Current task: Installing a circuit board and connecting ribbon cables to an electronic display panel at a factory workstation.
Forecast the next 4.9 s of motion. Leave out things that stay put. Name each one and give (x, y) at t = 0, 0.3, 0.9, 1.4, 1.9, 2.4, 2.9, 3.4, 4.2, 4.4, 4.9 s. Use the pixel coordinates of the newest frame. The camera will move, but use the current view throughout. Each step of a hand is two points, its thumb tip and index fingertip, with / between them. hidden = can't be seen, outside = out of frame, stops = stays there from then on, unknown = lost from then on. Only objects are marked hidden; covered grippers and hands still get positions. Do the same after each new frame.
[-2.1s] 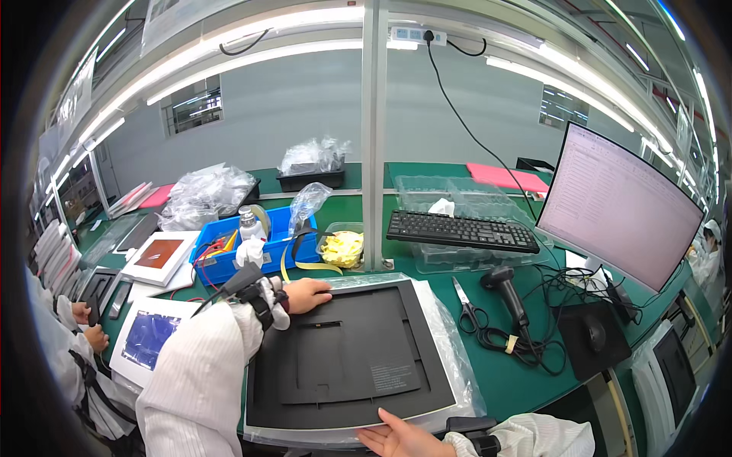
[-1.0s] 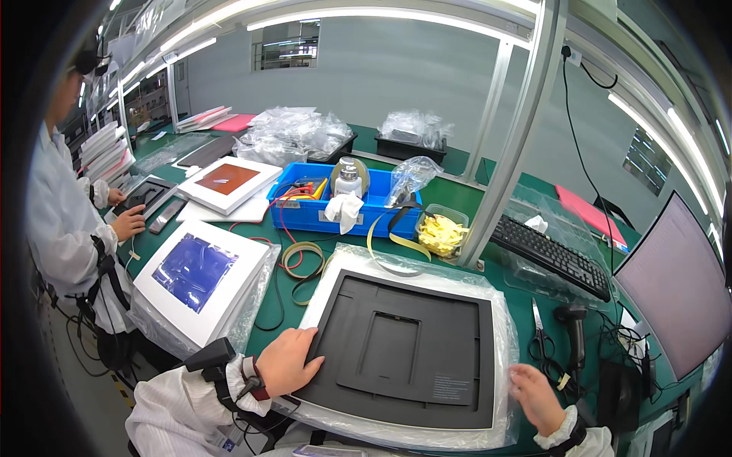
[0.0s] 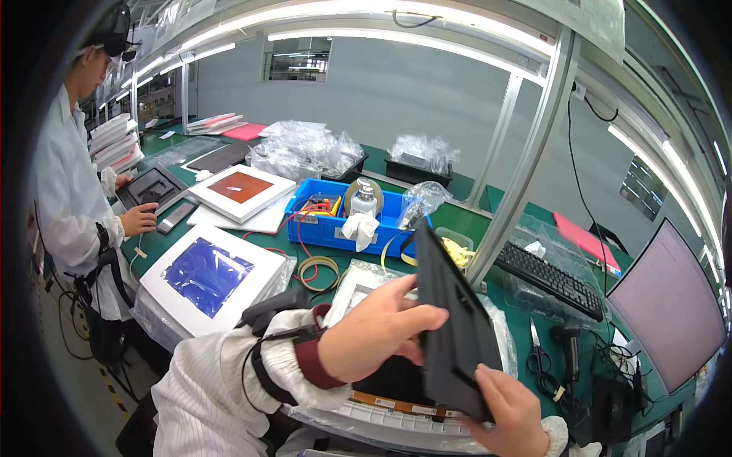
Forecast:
black plastic back cover: (455, 326) (520, 299) (550, 257) (530, 258) stops
long black tape strip with yellow backing: (318, 274) (318, 274) (318, 274) (318, 274) (310, 275) (312, 276) (312, 251) (365, 293) (358, 324) (354, 322) (365, 320)
left hand: (443, 314)/(447, 288) (427, 332)/(430, 294) (319, 369)/(317, 359) (316, 373)/(315, 357) (317, 307)/(319, 298) (299, 289)/(298, 289) (326, 284)/(336, 281) (344, 297)/(348, 291) (443, 373)/(445, 361) (451, 370)/(450, 364) (442, 368)/(442, 368)
right hand: (468, 417)/(474, 379) (538, 371)/(549, 355) (586, 293)/(591, 276) (571, 286)/(573, 273) (569, 293)/(570, 281) (589, 297)/(590, 290) (461, 310)/(470, 274) (448, 287)/(432, 289) (459, 372)/(450, 367) (468, 371)/(460, 364) (469, 364)/(464, 360)

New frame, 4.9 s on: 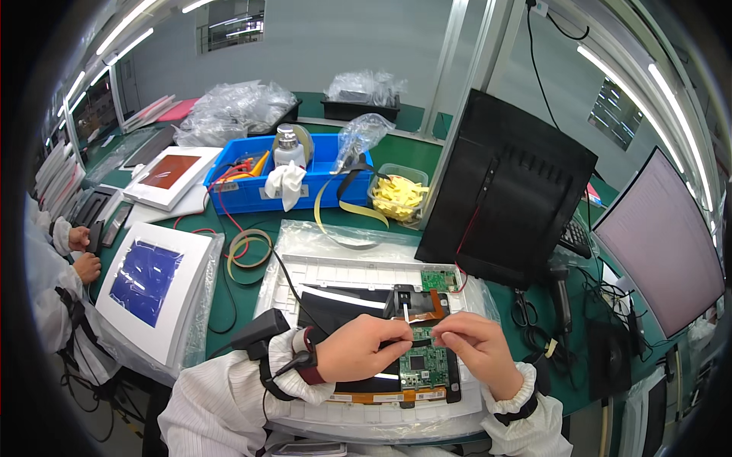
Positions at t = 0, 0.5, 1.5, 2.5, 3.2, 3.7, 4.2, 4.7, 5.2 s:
long black tape strip with yellow backing: (300, 299) (305, 294) (308, 296) (310, 295) (308, 300) (329, 214) (260, 235) stops
small black tape piece: hidden hidden hidden hidden (418, 364) (429, 350) (415, 363) stops
left hand: (408, 347)/(409, 345) (407, 359)/(407, 355) (404, 368)/(406, 366) (404, 369)/(401, 368) (409, 357)/(404, 364) (358, 243)/(363, 217) (407, 366)/(408, 363) stops
right hand: (443, 338)/(437, 332) (421, 363)/(421, 356) (414, 370)/(413, 362) (414, 372)/(414, 363) (427, 376)/(423, 375) (430, 353)/(425, 348) (419, 366)/(416, 359) (419, 362)/(420, 353) (415, 365)/(416, 358)

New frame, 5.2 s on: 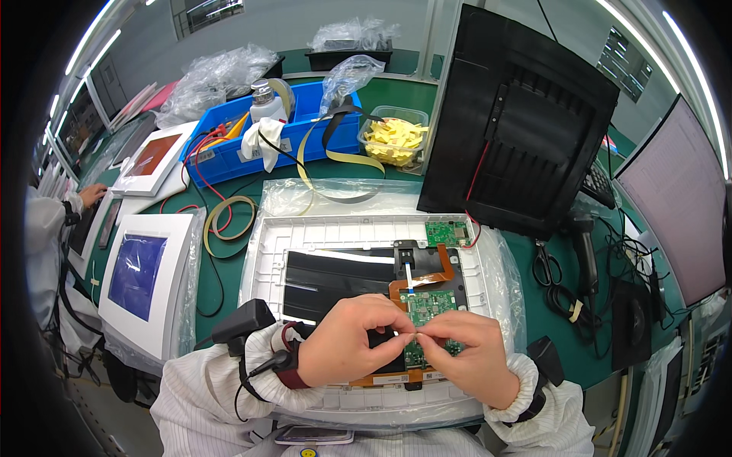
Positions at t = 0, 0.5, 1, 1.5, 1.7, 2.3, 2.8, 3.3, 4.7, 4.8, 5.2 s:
small black tape piece: (416, 332) (441, 302) (435, 310) (438, 297) (453, 287) (445, 292) (444, 291) (453, 261) (461, 306) (450, 306) (448, 270)
left hand: (405, 342)/(406, 336) (382, 303)/(384, 301) (371, 129)/(374, 128) (371, 130)/(373, 131) (374, 138)/(374, 138) (357, 182)/(355, 177) (367, 136)/(372, 134) (425, 250)/(423, 252) (408, 309)/(442, 309) (403, 313)/(436, 315) (399, 269)/(429, 272)
right hand: (421, 341)/(422, 332) (450, 305)/(442, 300) (443, 312)/(436, 309) (446, 298)/(439, 297) (458, 292)/(451, 289) (451, 298)/(446, 293) (450, 297)/(446, 292) (461, 279)/(468, 271) (481, 311)/(483, 301) (472, 311)/(473, 298) (461, 274)/(466, 270)

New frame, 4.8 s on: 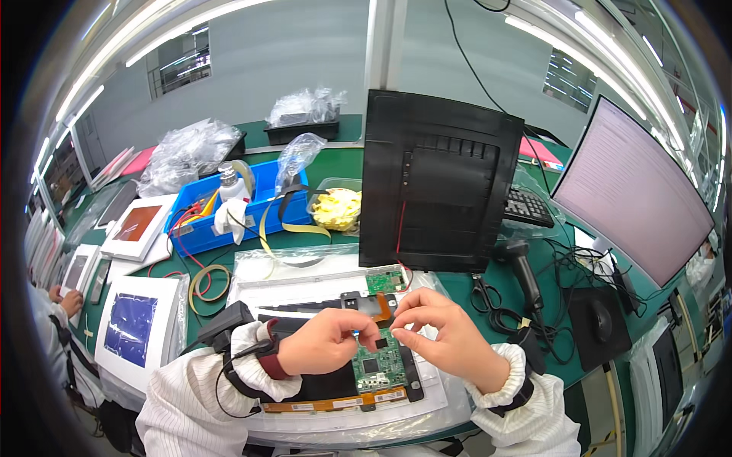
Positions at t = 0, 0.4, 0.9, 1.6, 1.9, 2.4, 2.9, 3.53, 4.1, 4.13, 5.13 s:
small black tape piece: (383, 336) (383, 309) (382, 291) (383, 290) (384, 289) (385, 290) (385, 290) (388, 289) (381, 291) (381, 291) (387, 289)
left hand: (349, 345)/(376, 345) (345, 312)/(370, 313) (354, 302)/(374, 296) (356, 300)/(375, 294) (356, 299)/(375, 294) (360, 302)/(377, 293) (360, 302)/(377, 293) (361, 303)/(381, 292) (354, 302)/(372, 295) (354, 301)/(372, 294) (360, 302)/(376, 295)
right hand: (398, 337)/(398, 327) (391, 311)/(395, 307) (389, 289)/(394, 286) (388, 288)/(393, 284) (390, 287)/(395, 283) (390, 287)/(394, 284) (391, 286)/(398, 284) (394, 286)/(401, 284) (388, 288)/(394, 285) (388, 288)/(393, 286) (395, 285)/(396, 281)

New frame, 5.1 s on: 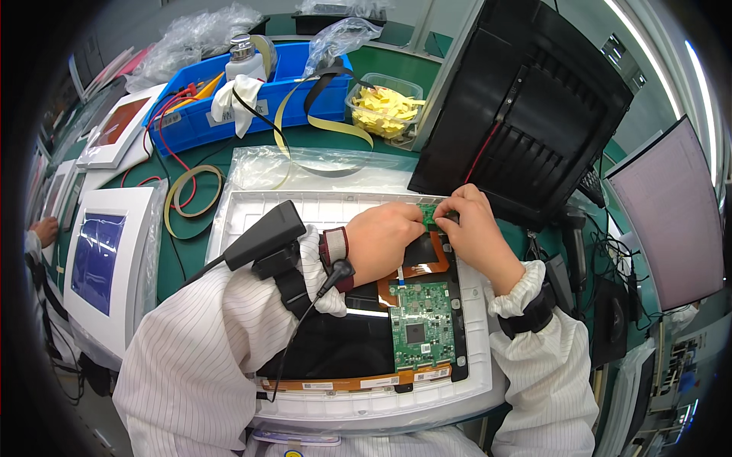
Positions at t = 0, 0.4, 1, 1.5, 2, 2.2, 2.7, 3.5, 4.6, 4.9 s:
small black tape piece: (431, 226) (429, 228) (430, 228) (441, 249) (414, 282) (410, 281) (398, 283) (397, 285) (399, 289) (407, 288)
left hand: (397, 238)/(417, 231) (398, 238)/(419, 231) (399, 239)/(419, 231) (428, 258)/(424, 245) (400, 289)/(411, 279) (393, 289)/(405, 280) (374, 301)/(388, 294) (372, 310)/(394, 295) (363, 313)/(392, 294) (288, 209)/(301, 193)
right hand: (440, 223)/(442, 218) (437, 227)/(435, 222) (441, 225)/(444, 221) (446, 245)/(456, 241) (417, 283)/(426, 275) (415, 284)/(428, 276) (411, 284)/(418, 277) (406, 284)/(413, 279) (431, 313)/(412, 294) (437, 308)/(420, 294)

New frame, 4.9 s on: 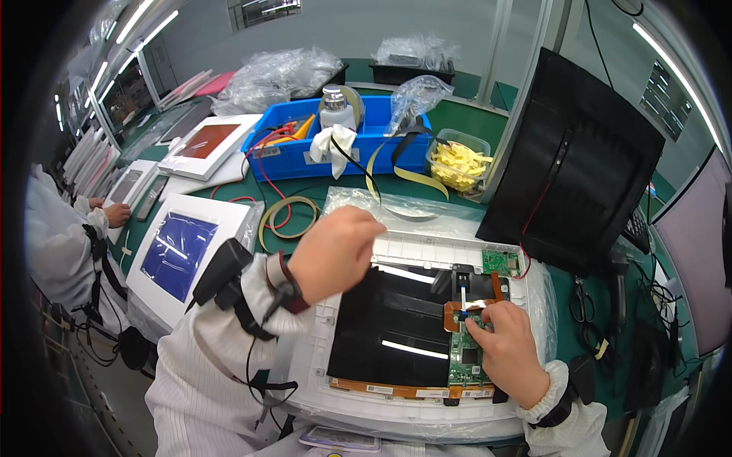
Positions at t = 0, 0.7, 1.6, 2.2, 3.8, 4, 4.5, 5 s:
long black tape strip with yellow backing: (337, 211) (387, 191) (357, 264) (353, 273) (354, 200) stops
left hand: (373, 244)/(385, 233) (430, 209)/(417, 212) (466, 345)/(462, 344) (461, 356)/(459, 354) (470, 356)/(471, 353) (470, 355)/(471, 353) (469, 347)/(469, 342) (467, 347)/(468, 341)
right hand: (486, 339)/(473, 325) (524, 306)/(517, 292) (479, 349)/(477, 339) (477, 353)/(480, 352) unknown

